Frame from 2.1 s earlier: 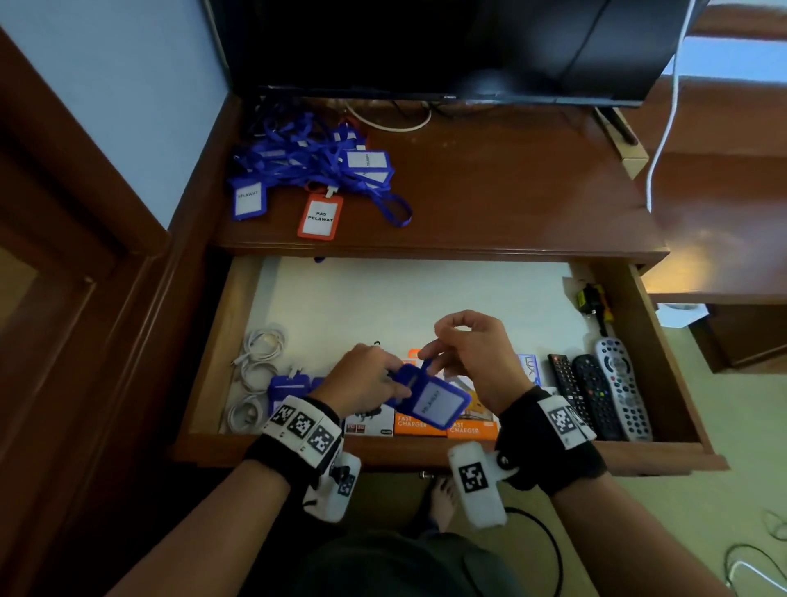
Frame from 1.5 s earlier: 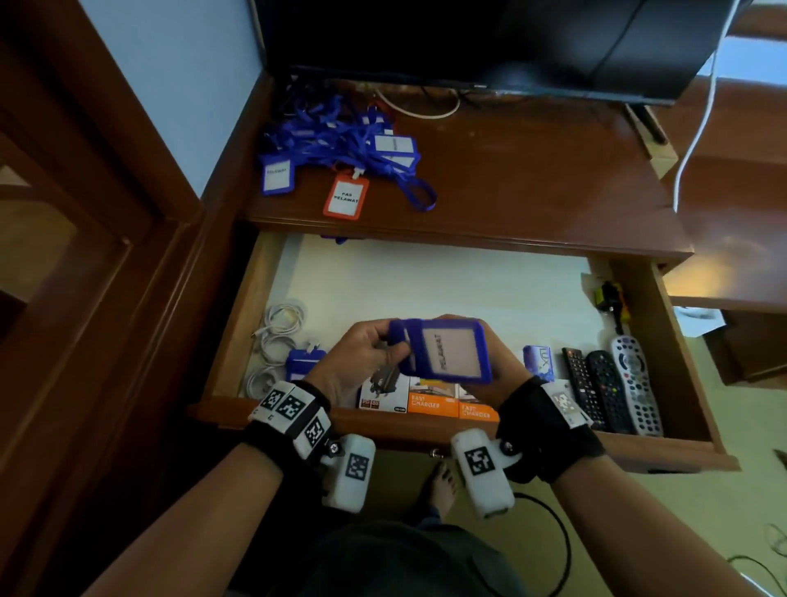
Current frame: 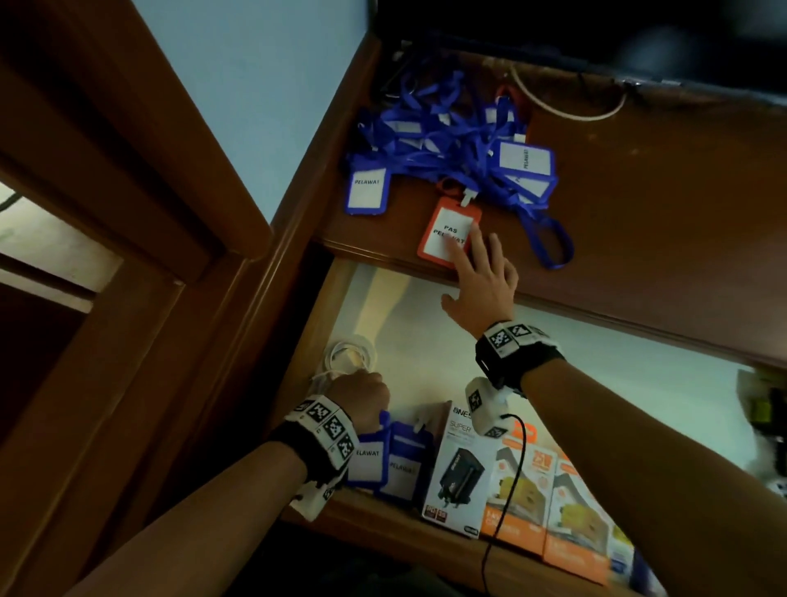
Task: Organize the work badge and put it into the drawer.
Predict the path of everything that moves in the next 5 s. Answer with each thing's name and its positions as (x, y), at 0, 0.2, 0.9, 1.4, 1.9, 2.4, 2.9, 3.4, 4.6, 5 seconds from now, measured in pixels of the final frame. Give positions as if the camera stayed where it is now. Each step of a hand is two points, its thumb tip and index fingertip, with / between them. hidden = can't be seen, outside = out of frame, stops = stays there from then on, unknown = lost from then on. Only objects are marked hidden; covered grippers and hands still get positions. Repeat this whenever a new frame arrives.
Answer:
blue badge with lanyard: (366, 458) (364, 457) (386, 522) stops
red badge with lanyard: (449, 233) (461, 249) (519, 334) (537, 374) (650, 237) (735, 148) (581, 59) (450, 172) (634, 397) (633, 465)
left hand: (378, 417)/(378, 410) (379, 424)/(393, 411) (411, 411)/(425, 394) (538, 358)/(541, 339) (694, 211)/(698, 163) outside outside (481, 142)/(497, 100) (618, 385)/(631, 330) (609, 415)/(614, 385)
right hand: (444, 298)/(452, 239) (456, 297)/(465, 268) (531, 357)/(528, 336) (562, 407)/(551, 387) (637, 331)/(673, 278) (640, 214)/(635, 196) (626, 267)/(610, 267) (644, 380)/(633, 387) (626, 440)/(613, 454) (644, 497)/(651, 522)

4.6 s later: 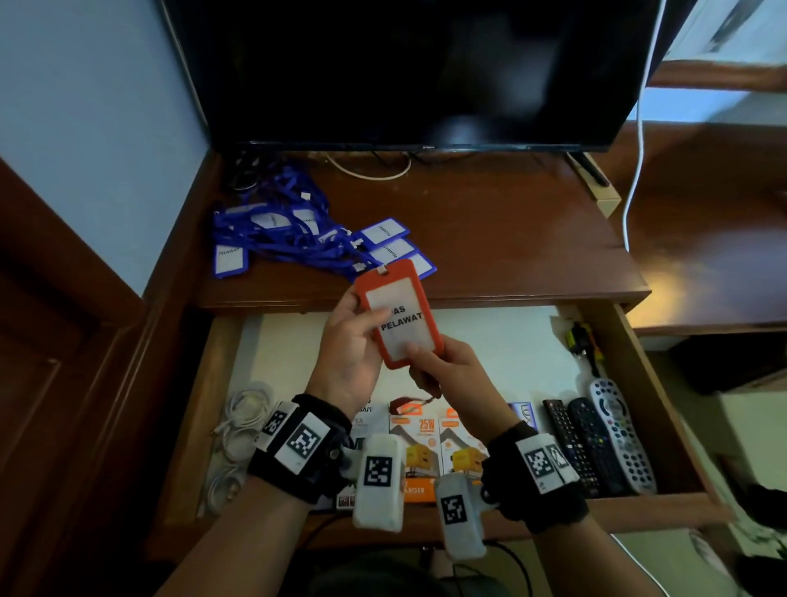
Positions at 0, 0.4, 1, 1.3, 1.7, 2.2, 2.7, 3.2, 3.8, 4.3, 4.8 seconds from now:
red badge with lanyard: (400, 314) (405, 351) (408, 380) (402, 395) (386, 329) (423, 423) (414, 530) (438, 491) (446, 414) (413, 367) (413, 387)
left hand: (391, 311)/(388, 277) (382, 326)/(391, 313) (379, 371)/(370, 349) (379, 389)/(380, 379) (362, 339)/(362, 333) (414, 414)/(414, 402) (382, 495)/(392, 483) (416, 479)/(429, 440) (412, 405)/(417, 394) (382, 366)/(388, 371) (390, 387)/(388, 379)
right hand: (410, 345)/(405, 357) (423, 372)/(430, 386) (426, 387)/(419, 392) (418, 393)/(414, 400) (439, 372)/(440, 400) (449, 366)/(429, 383) (427, 427)/(438, 459) (434, 449)/(432, 475) (406, 433)/(405, 423) (406, 412)/(403, 453) (403, 387)/(395, 426)

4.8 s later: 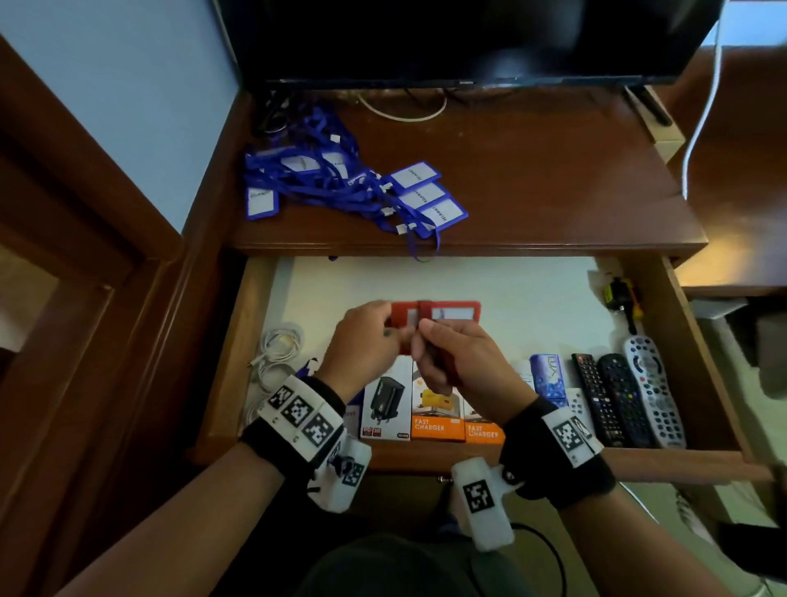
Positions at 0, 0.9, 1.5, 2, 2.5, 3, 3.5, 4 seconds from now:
red badge with lanyard: (434, 316) (442, 364) (390, 361) (306, 400) (321, 407) (325, 408) (346, 406) (347, 406)
blue badge with lanyard: (444, 213) (444, 213) (444, 213) (442, 217) (473, 236) (493, 274) (480, 264) (447, 267)
left hand: (413, 324)/(411, 317) (422, 368)/(425, 363) (360, 355)/(364, 345) (286, 374)/(285, 380) (307, 370)/(303, 375) (318, 372)/(314, 374) (348, 375)/(355, 369) (434, 231)/(446, 241)
right hand: (425, 321)/(415, 356) (445, 339)/(455, 346) (409, 267)/(412, 276) (457, 270)/(447, 221) (497, 249)/(494, 234) (501, 269)/(491, 259) (490, 268)/(472, 254) (448, 285)/(442, 283)

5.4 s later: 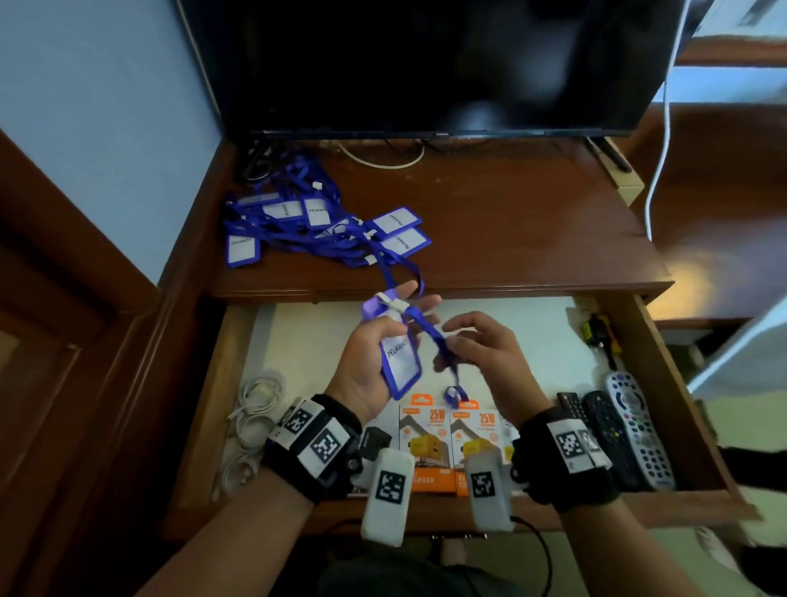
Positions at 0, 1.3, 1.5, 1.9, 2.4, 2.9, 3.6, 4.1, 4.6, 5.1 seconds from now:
blue badge with lanyard: (396, 352) (447, 420) (394, 429) (380, 405) (398, 447) (375, 479) (398, 507) (375, 490) (367, 464) (332, 396)
left hand: (410, 324)/(418, 291) (415, 389)/(413, 385) (387, 391)/(383, 389) (380, 368)/(373, 368) (398, 406)/(386, 409) (386, 429)/(381, 428) (409, 446)/(400, 433) (417, 410)/(417, 435) (420, 397)/(406, 425) (375, 345)/(368, 375)
right hand: (447, 340)/(444, 337) (454, 380)/(461, 396) (490, 378)/(508, 395) (466, 391)/(474, 351) (399, 402)/(399, 393) (403, 433)/(401, 423) (407, 439)/(409, 426) (445, 413)/(447, 410) (433, 412)/(434, 402) (446, 382)/(455, 384)

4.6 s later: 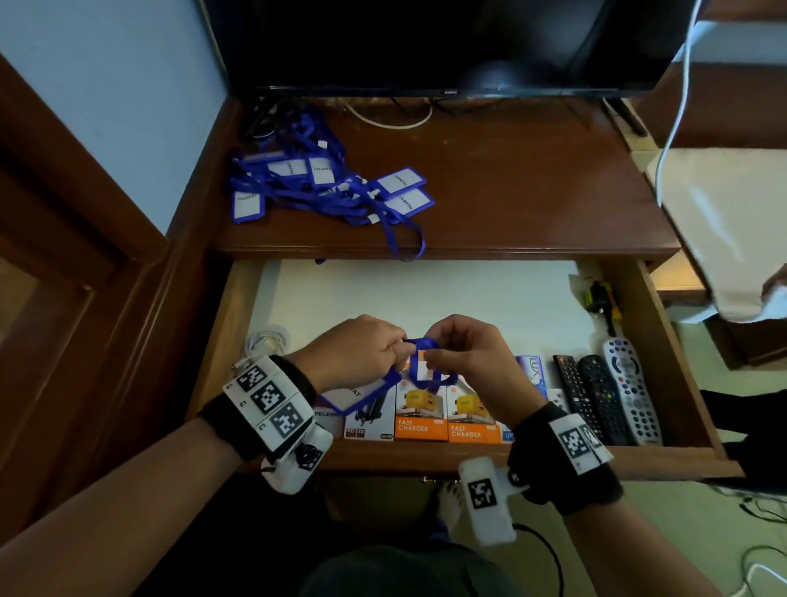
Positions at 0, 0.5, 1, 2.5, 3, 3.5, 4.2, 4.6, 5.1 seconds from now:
blue badge with lanyard: (358, 391) (327, 336) (338, 284) (303, 297) (344, 297) (366, 323) (322, 343) (355, 379) (368, 338)
left hand: (413, 341)/(399, 367) (372, 291)/(365, 320) (369, 210)/(366, 243) (335, 247)/(341, 269) (378, 268)/(375, 282) (390, 304)/(375, 313) (363, 321)/(349, 328) (385, 357)/(354, 350) (362, 293)/(363, 285)
right hand: (425, 356)/(426, 345) (439, 329)/(447, 331) (429, 309)/(429, 311) (464, 286)/(471, 267) (378, 292)/(381, 296) (406, 245)/(412, 273) (417, 302)/(419, 312) (389, 264)/(400, 288) (409, 284)/(411, 308)

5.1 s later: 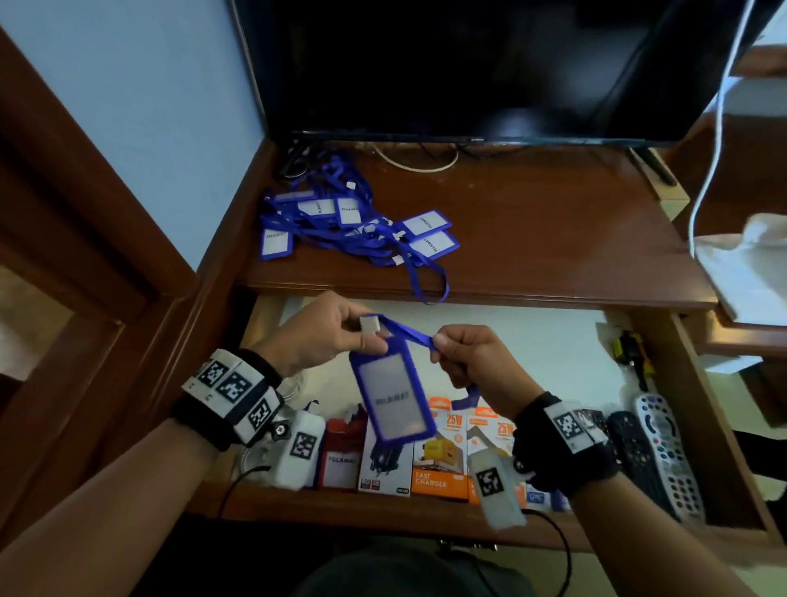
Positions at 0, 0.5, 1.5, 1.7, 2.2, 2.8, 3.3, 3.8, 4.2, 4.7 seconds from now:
blue badge with lanyard: (392, 393) (411, 329) (396, 283) (390, 253) (393, 275) (425, 373) (427, 403) (421, 385) (415, 310) (400, 259)
left hand: (388, 347)/(391, 339) (379, 293)/(382, 291) (366, 293)/(370, 298) (359, 268)/(367, 274) (377, 278)/(362, 289) (397, 365)/(389, 363) (409, 394)/(385, 395) (393, 371)/(390, 375) (384, 313)/(392, 320) (365, 271)/(377, 284)
right hand: (435, 336)/(437, 362) (416, 318)/(419, 326) (442, 308)/(399, 339) (414, 320)/(406, 345) (414, 303)/(409, 329) (459, 300)/(449, 309) (448, 311)/(437, 308) (416, 314)/(402, 323) (406, 339)/(393, 335) (412, 321)/(393, 345)

